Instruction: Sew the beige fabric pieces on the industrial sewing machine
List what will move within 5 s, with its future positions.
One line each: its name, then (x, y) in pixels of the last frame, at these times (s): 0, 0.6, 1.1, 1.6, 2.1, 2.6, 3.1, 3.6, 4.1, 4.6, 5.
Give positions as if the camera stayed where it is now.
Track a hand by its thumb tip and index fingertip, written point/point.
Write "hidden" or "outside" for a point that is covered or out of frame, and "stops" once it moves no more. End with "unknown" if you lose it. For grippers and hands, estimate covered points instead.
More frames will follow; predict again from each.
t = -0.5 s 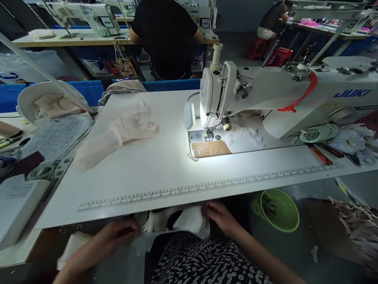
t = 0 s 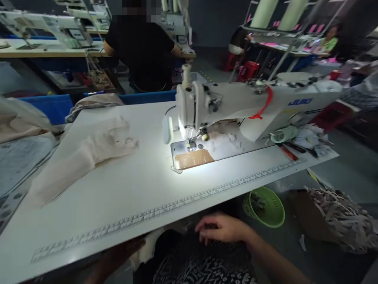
small sheer white fabric piece: hidden hidden (222, 137) (185, 157) (183, 159) (183, 159) (183, 159) (183, 159) (183, 160) (184, 159) (186, 159)
sheer beige fabric panel: hidden hidden hidden hidden hidden (81, 164) (78, 166) (82, 167) (139, 190) (149, 187) (151, 187)
left hand: (144, 241)/(143, 233) (214, 176)/(220, 172) (219, 143)/(218, 145) (175, 158)/(171, 164) (159, 155)/(157, 157) (119, 150)/(120, 154) (120, 155)/(120, 157) (119, 154)/(119, 158) (181, 152)/(173, 155) (183, 153)/(180, 157) (184, 152)/(180, 156)
right hand: (200, 235)/(196, 234) (227, 143)/(225, 145) (232, 141)/(227, 144) (231, 142)/(228, 145) (230, 147)/(228, 150) (238, 142)/(233, 140) (233, 144)/(228, 143) (199, 170)/(193, 164) (190, 160)/(190, 158) (190, 160)/(189, 158) (192, 160)/(191, 160)

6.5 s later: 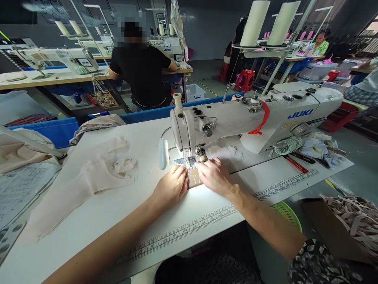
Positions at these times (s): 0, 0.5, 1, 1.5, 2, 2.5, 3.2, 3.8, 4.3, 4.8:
small sheer white fabric piece: (190, 166) (191, 166) (191, 167) (184, 167) (173, 178) (180, 181) (180, 183) (183, 182) (186, 176) (186, 177)
sheer beige fabric panel: (148, 204) (148, 201) (154, 194) (144, 204) (150, 211) (123, 206) stops
sheer beige fabric panel: hidden hidden hidden hidden hidden (77, 192) (83, 196) (154, 210) (155, 202) (150, 201)
left hand: (187, 178)/(190, 171) (187, 178)/(191, 171) (185, 176)/(190, 170) (170, 169)/(169, 174) (162, 184)/(158, 189) (127, 189)/(130, 187) (126, 189)/(129, 189) (185, 173)/(180, 178) (184, 172)/(180, 175) (182, 171)/(180, 174)
right hand: (200, 167)/(196, 170) (199, 159)/(199, 162) (199, 156)/(200, 162) (200, 162)/(201, 170) (180, 178)/(174, 176) (187, 174)/(188, 178) (202, 181)/(188, 184) (195, 184)/(187, 185) (203, 179)/(191, 178) (198, 178)/(188, 176)

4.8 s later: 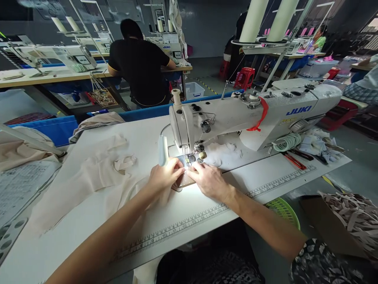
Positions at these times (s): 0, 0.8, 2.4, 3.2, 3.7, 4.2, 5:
small sheer white fabric piece: (186, 174) (189, 164) hidden hidden hidden hidden hidden
sheer beige fabric panel: (121, 197) (119, 201) (121, 201) (153, 276) hidden hidden hidden
sheer beige fabric panel: (151, 197) (145, 190) (147, 200) (178, 260) hidden hidden hidden
left hand: (181, 168)/(179, 171) (185, 175)/(189, 170) (169, 161)/(171, 158) outside unknown
right hand: (198, 175)/(188, 173) (205, 167)/(196, 168) (193, 166)/(192, 169) (197, 235)/(193, 239) (199, 259)/(196, 259) (226, 154)/(225, 153) (228, 156)/(226, 155)

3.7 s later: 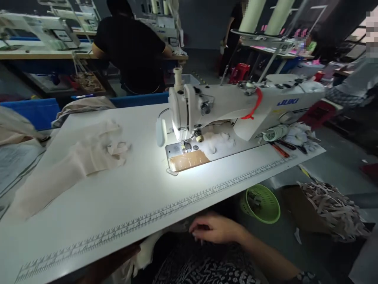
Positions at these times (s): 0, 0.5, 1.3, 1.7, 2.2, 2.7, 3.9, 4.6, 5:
small sheer white fabric piece: hidden hidden (213, 140) (176, 162) (179, 163) (179, 163) (182, 165) (180, 165) (183, 162)
sheer beige fabric panel: hidden hidden hidden hidden (65, 171) (80, 178) (144, 198) (144, 199) (141, 194)
right hand: (193, 235)/(190, 236) (221, 143)/(220, 143) (223, 145)/(220, 144) (224, 144)/(223, 146) (225, 142)/(222, 141) (203, 158)/(194, 157) (192, 162)/(192, 166) (188, 165)/(187, 166) (189, 164)/(184, 162)

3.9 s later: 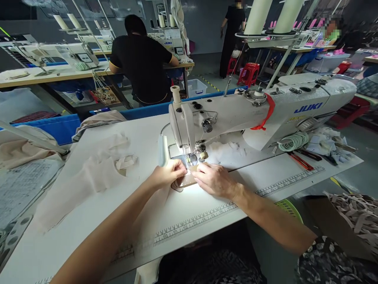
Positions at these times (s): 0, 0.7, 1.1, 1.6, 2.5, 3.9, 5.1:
small sheer white fabric piece: (187, 178) (185, 178) (188, 175) (192, 164) (191, 162) (181, 181) (183, 179)
sheer beige fabric panel: (148, 217) (147, 218) (144, 214) (142, 205) (145, 200) (125, 233) (113, 219)
right hand: (197, 176)/(198, 180) (194, 179)/(192, 180) (194, 178)/(189, 175) (204, 164)/(200, 169) (201, 155)/(201, 160) (185, 173)/(184, 179) (193, 177)/(190, 173)

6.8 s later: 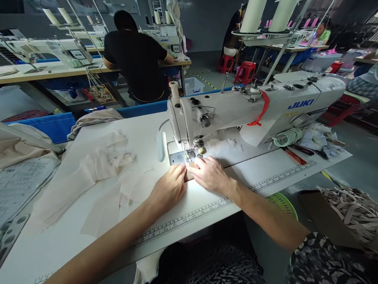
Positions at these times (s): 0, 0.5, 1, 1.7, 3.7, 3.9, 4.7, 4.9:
small sheer white fabric piece: (188, 169) (191, 159) (190, 158) (190, 157) hidden hidden hidden hidden
small sheer white fabric piece: hidden hidden hidden hidden hidden hidden (214, 153) (188, 171)
left hand: (182, 179)/(191, 169) (185, 171)/(188, 166) (185, 171)/(189, 166) (184, 169)/(190, 162) unknown
right hand: (193, 171)/(190, 169) (199, 162)/(194, 163) (198, 155)/(197, 159) (196, 150)/(199, 157) (230, 147)/(226, 150) (227, 146)/(224, 148) (229, 148)/(227, 150) (227, 141)/(222, 139)

